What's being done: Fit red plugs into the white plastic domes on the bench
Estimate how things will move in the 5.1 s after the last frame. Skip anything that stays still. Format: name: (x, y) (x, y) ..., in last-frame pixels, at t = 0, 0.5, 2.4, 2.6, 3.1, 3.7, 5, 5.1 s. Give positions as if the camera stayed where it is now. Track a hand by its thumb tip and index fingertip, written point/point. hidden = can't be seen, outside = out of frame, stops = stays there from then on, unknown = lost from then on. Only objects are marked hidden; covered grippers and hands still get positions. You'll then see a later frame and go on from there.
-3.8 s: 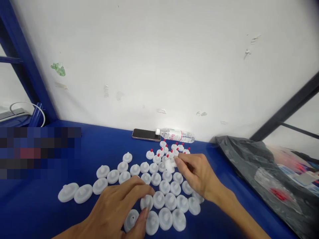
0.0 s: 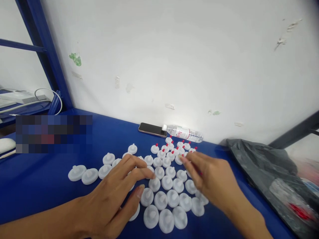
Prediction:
white plastic dome: hidden (189, 163) (142, 212) (130, 208) (138, 179) (143, 183) (146, 186) (146, 186)
right hand: (182, 161)/(186, 169) (191, 159)/(203, 172) (155, 214)/(157, 213) (175, 192)/(173, 200) (202, 152)/(202, 154) (201, 148)/(200, 151) (189, 156)/(191, 157) (188, 159)/(190, 162)

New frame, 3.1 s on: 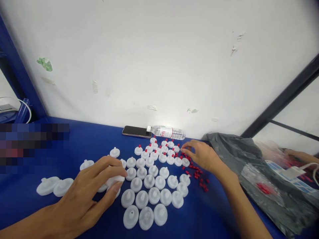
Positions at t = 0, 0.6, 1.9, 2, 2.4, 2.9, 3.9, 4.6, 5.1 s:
white plastic dome: (115, 183) (121, 186) (125, 189) stops
white plastic dome: (170, 160) (170, 160) (170, 160) (170, 162) (137, 181) (130, 183) (111, 183) (118, 194) (117, 194)
left hand: (115, 181)/(126, 178) (124, 185)/(133, 184) (121, 183)/(132, 184) (120, 180)/(130, 181) (126, 191)/(132, 164) (126, 187)/(132, 174) (115, 178)/(115, 183) (123, 194)/(122, 190) (122, 196)/(125, 192)
right hand: (183, 149)/(183, 151) (180, 145)/(180, 148) (170, 154)/(172, 155) (169, 157)/(172, 159) (148, 181)/(144, 180) (139, 182)/(133, 182) (177, 146)/(172, 145) (129, 208)/(132, 199) (151, 170)/(150, 173)

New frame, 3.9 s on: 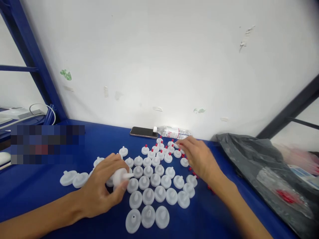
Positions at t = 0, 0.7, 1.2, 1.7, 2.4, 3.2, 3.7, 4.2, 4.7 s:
white plastic dome: (121, 177) (127, 188) (126, 188) (127, 187) (126, 187) (125, 187) (128, 188) (152, 171) (175, 169)
left hand: (124, 172)/(124, 178) (131, 188)/(130, 185) (130, 190)/(133, 186) (129, 187)/(130, 187) (129, 188)/(130, 188) (128, 187)/(130, 188) (132, 189)/(134, 183) (129, 189)/(142, 169) (126, 183)/(139, 173)
right hand: (183, 146)/(179, 145) (136, 201)/(139, 193) (157, 167)/(156, 170) (176, 162)/(161, 159) (166, 162)/(161, 164) (200, 157)/(200, 160) (164, 165)/(164, 162) (162, 171)/(168, 181) (177, 158)/(191, 171)

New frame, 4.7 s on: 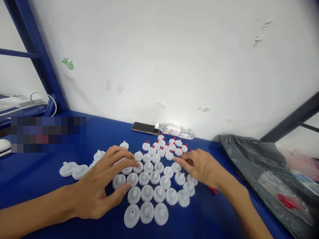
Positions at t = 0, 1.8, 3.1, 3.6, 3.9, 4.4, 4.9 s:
white plastic dome: (194, 162) (194, 162) (194, 162) (194, 162) (193, 163) (134, 192) (117, 197)
left hand: (126, 178)/(139, 169) (122, 191)/(129, 192) (121, 182)/(137, 171) (121, 181)/(138, 175) (121, 179)/(138, 175) (132, 194)/(140, 172) (123, 190)/(125, 193)
right hand: (178, 156)/(192, 170) (174, 159)/(178, 172) (175, 154)/(174, 154) (189, 144)/(193, 152) (194, 152)/(200, 162) (145, 180)/(147, 188) (165, 171)/(166, 180)

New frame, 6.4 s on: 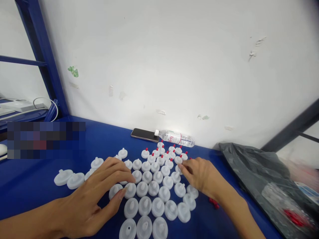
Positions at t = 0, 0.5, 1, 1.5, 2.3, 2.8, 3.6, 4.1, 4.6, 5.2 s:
white plastic dome: (179, 169) (179, 177) (177, 182) stops
white plastic dome: hidden hidden hidden (171, 159) (131, 193) (133, 194) (123, 178) (125, 168) hidden hidden
white plastic dome: hidden hidden hidden hidden hidden hidden (178, 161) (179, 160) (175, 153) (165, 155)
left hand: (118, 188)/(134, 185) (118, 187)/(134, 188) (119, 186)/(134, 189) (118, 187)/(134, 190) (133, 196)/(140, 184) (136, 196)/(144, 183) (124, 177)/(130, 179) (125, 166)/(134, 165) (137, 151)/(138, 150) (168, 162)/(165, 156)
right hand: (182, 163)/(188, 176) (183, 174)/(194, 183) (176, 170)/(193, 182) (174, 158)/(173, 160) (145, 188)/(141, 189) (147, 187)/(147, 196) (181, 163)/(177, 165) (183, 156)/(179, 156) (183, 152)/(179, 152) (171, 158)/(169, 155)

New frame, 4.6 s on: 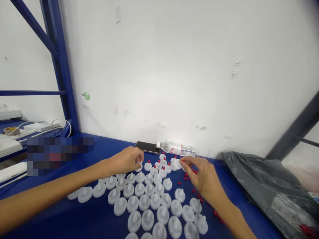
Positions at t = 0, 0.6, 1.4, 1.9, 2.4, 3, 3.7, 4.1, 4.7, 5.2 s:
white plastic dome: (175, 164) (166, 166) (146, 150) (142, 159) hidden hidden (142, 162) (142, 162) (142, 162) hidden
white plastic dome: hidden hidden (185, 169) (185, 167) (168, 163) (160, 172) (149, 150) (144, 151) (147, 152) (146, 159)
white plastic dome: hidden hidden hidden hidden hidden hidden hidden hidden (178, 171) (176, 164)
left hand: (141, 164)/(142, 162) (169, 173)/(166, 167) (150, 155)/(150, 154) (145, 162)/(146, 162) (162, 169)/(165, 154) (166, 183)/(160, 184) (152, 155)/(151, 155) (146, 150)/(147, 154) (148, 150)/(149, 153) (147, 159)/(147, 159)
right hand: (183, 163)/(180, 163) (172, 170)/(170, 167) unknown

